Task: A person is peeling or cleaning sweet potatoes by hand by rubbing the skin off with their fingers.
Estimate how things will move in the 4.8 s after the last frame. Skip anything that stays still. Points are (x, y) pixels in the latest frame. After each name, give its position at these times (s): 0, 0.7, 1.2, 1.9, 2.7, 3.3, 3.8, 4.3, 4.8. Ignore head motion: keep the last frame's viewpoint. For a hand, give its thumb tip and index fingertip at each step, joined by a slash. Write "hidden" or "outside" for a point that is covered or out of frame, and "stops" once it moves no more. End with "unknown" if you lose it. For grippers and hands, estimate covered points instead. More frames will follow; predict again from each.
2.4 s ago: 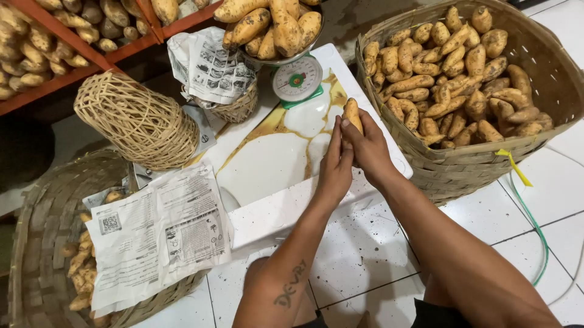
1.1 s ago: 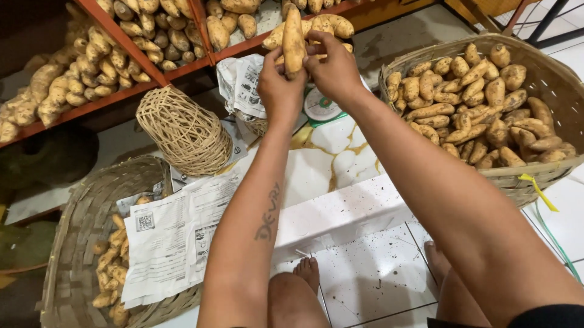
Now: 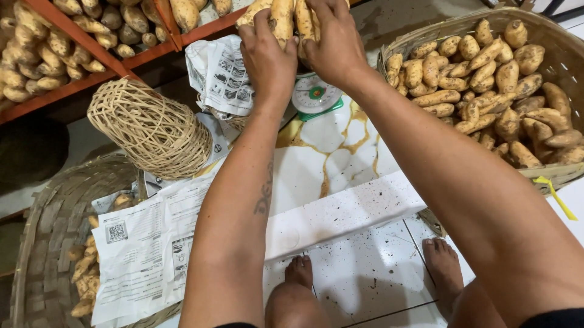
slender pale sweet potato: (282, 20) (281, 16) (278, 16) outside hidden hidden hidden hidden hidden
left hand: (289, 42)/(268, 12) (288, 32)/(270, 1) (283, 32)/outside (261, 7)/outside outside outside unknown
right hand: (316, 43)/outside (310, 46)/outside (309, 46)/outside (301, 52)/outside (301, 52)/outside (333, 17)/outside (398, 44)/(416, 4) (510, 117)/(520, 97) (502, 126)/(503, 109)

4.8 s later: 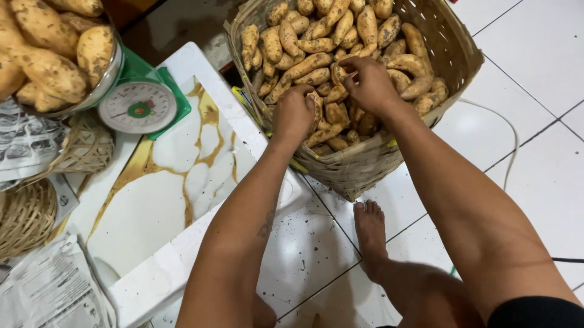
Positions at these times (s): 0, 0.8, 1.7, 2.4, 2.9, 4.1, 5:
plump dirt-speckled sweet potato: hidden (329, 76) (326, 64) (319, 77) (287, 115) (282, 138) (267, 158)
left hand: (306, 103)/(309, 91) (316, 101)/(307, 82) (308, 83)/(316, 84) (302, 97)/(298, 71) (244, 110)/(256, 87) (271, 151)/(250, 123) (217, 147)/(229, 132)
right hand: (347, 81)/(344, 66) (338, 75)/(329, 64) (316, 78)/(333, 66) (318, 55)/(326, 59) (286, 98)/(289, 113) (282, 135)/(265, 140) (277, 144)/(266, 140)

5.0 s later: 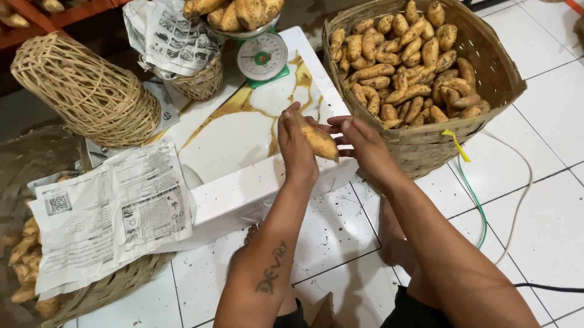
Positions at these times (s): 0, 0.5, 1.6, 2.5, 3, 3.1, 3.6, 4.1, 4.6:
plump dirt-speckled sweet potato: (318, 141) (335, 117) (353, 131) (336, 126) (313, 127) (291, 123) (306, 120) (320, 118) (322, 133)
left hand: (285, 114)/(296, 104) (316, 119)/(323, 126) (350, 143)/(338, 133) (344, 138)/(327, 119) (296, 120)/(320, 124) (279, 115)/(301, 116) (301, 111)/(320, 116) (306, 112)/(324, 120) (301, 113)/(320, 123)
right hand: (344, 123)/(330, 120) (355, 107)/(343, 90) (372, 100)/(357, 107) (349, 110)/(334, 106) (312, 137)/(308, 107) (300, 152)/(300, 117) (315, 132)/(311, 96) (323, 116)/(315, 87) (324, 103)/(309, 79)

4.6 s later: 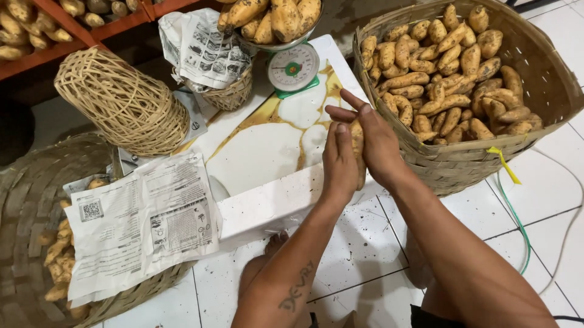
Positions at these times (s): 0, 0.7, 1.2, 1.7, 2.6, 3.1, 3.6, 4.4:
plump dirt-speckled sweet potato: (357, 141) (344, 130) (340, 125) (336, 131) (325, 136) (327, 136) (328, 135) (333, 116)
left hand: (335, 120)/(353, 130) (333, 118)/(346, 129) (322, 121)/(331, 132) (322, 119)/(339, 124) (312, 126)/(325, 129) (305, 126)/(323, 125) (312, 128)/(329, 123) (330, 130)/(320, 108)
right hand: (362, 111)/(346, 85) (351, 120)/(339, 95) (343, 131)/(339, 94) (337, 145)/(338, 101) (327, 139)/(324, 100) (317, 159)/(312, 117) (328, 145)/(331, 110) (344, 133)/(337, 104)

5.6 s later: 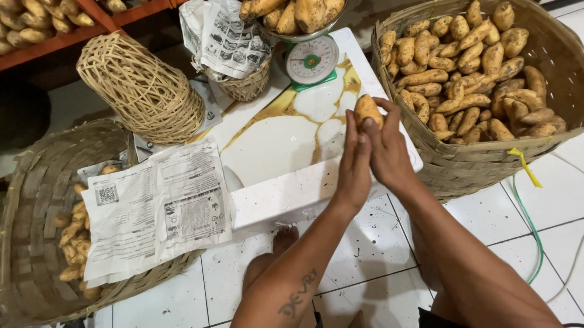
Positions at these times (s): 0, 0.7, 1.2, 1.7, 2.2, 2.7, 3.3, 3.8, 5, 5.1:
plump dirt-speckled sweet potato: (368, 114) (347, 133) (347, 135) (365, 120) (362, 119) (367, 122) (339, 143) (336, 142) (349, 134) (344, 140)
left hand: (353, 126)/(344, 105) (336, 122)/(326, 103) (326, 118)/(343, 104) (370, 133)/(358, 101) (361, 124)/(353, 96) (374, 133)/(358, 98) (326, 118)/(352, 110) (323, 121)/(342, 108) (340, 124)/(347, 97) (331, 122)/(346, 99)
right hand: (362, 122)/(369, 99) (347, 139)/(349, 115) (346, 142)/(347, 121) (373, 124)/(358, 118) (365, 125)/(356, 118) (372, 127)/(358, 117) (339, 151)/(341, 127) (340, 149)/(339, 136) (357, 138)/(357, 120) (353, 144)/(349, 127)

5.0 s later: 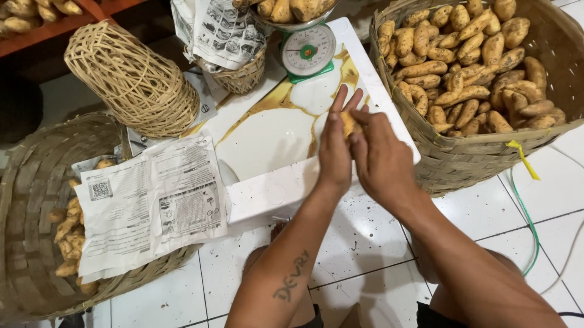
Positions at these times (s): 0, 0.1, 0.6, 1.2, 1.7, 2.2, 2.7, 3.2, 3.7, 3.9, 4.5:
plump dirt-speckled sweet potato: (349, 126) (343, 132) (379, 121) (340, 135) (353, 136) (334, 127) (381, 122) (355, 116) (379, 128) (371, 123) hidden
left hand: (339, 115)/(347, 87) (329, 113)/(345, 89) (393, 136)/(393, 99) (321, 109)/(354, 100) (343, 111)/(356, 105) (305, 100)/(334, 98) (371, 126)/(368, 125) (344, 114)/(365, 117) (373, 132)/(383, 133) (364, 128)/(377, 134) (373, 131)/(377, 141)
right hand: (356, 130)/(357, 111) (352, 136)/(349, 118) (392, 111)/(375, 120) (340, 145)/(344, 122) (368, 120)/(349, 118) (340, 137)/(336, 103) (397, 105)/(394, 75) (359, 127)/(351, 94) (394, 107)/(365, 82) (384, 114)/(362, 87) (393, 106)/(365, 90)

